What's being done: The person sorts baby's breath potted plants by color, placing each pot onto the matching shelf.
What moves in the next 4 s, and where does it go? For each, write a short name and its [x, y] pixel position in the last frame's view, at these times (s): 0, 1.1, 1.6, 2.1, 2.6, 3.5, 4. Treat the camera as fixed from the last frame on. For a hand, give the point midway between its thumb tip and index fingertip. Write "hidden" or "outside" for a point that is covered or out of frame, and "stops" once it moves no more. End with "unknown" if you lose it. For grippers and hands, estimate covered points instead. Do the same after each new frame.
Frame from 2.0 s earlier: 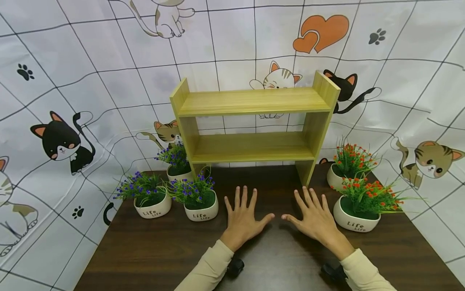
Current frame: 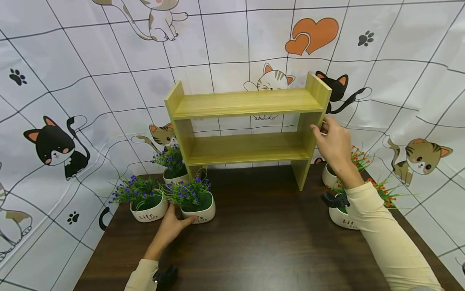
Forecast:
purple flower plant in white pot: [195, 203] [200, 202] [206, 195] [212, 187] [220, 178] [240, 162] [256, 158]
left hand: [186, 202] [193, 204] [198, 198] [204, 190] [213, 183] [232, 169] [247, 164]

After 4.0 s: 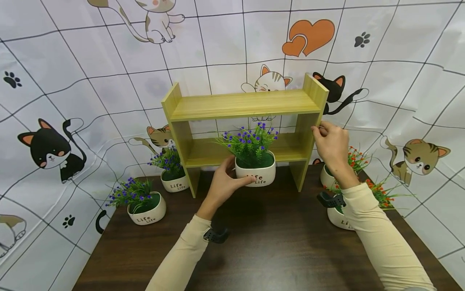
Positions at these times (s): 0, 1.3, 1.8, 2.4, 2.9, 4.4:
purple flower plant in white pot: [254, 159] [285, 147] [284, 144] [283, 137] [282, 134] [286, 133]
left hand: [245, 166] [273, 153] [275, 148] [275, 142] [273, 137] [276, 137]

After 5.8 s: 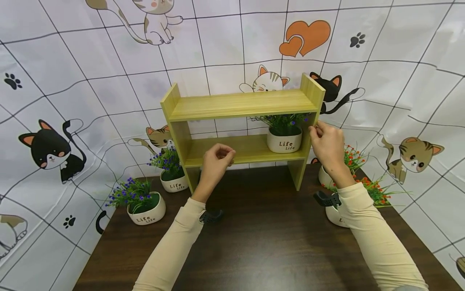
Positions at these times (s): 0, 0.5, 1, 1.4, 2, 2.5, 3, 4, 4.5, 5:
purple flower plant in white pot: [143, 205] [143, 205] [143, 205] [143, 205] [143, 205] [142, 203] [143, 203] [144, 204] [146, 203] [151, 196]
left hand: [232, 152] [205, 168] [180, 188] [158, 201] [135, 214] [129, 210] [137, 207] [139, 208] [138, 209] [144, 202]

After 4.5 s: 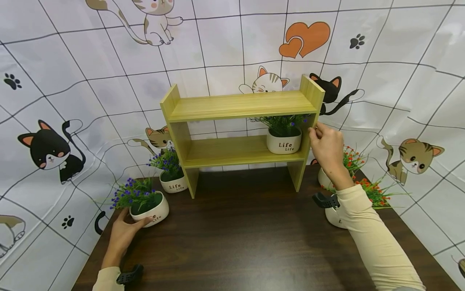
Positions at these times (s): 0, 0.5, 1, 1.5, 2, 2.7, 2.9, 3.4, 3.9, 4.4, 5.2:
purple flower plant in white pot: [145, 204] [150, 197] [164, 186] [177, 175] [190, 161] [206, 154] [211, 151] [227, 146] [245, 144] stops
left hand: [137, 209] [143, 203] [160, 195] [173, 183] [185, 171] [199, 162] [204, 161] [217, 154] [234, 151] [240, 151] [240, 148]

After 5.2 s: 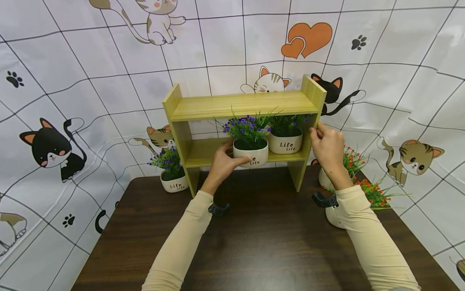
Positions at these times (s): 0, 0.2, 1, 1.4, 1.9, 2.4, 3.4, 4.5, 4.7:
purple flower plant in white pot: [250, 144] [249, 142] [250, 137] [247, 135] stops
left hand: [241, 148] [240, 146] [240, 139] [238, 137] [236, 137] [236, 136] [226, 138] [187, 152] [180, 155]

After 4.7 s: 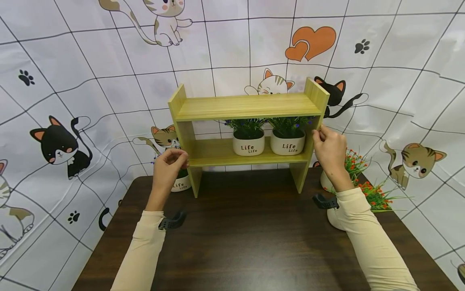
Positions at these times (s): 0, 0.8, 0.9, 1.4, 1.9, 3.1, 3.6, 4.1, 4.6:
purple flower plant in white pot: [179, 177] [179, 177] [179, 177] [179, 177] [178, 171] [178, 173] [177, 171] [175, 170] [170, 171]
left hand: [185, 154] [164, 165] [164, 166] [162, 172] [164, 177] [171, 179] [171, 178] [167, 178] [162, 178]

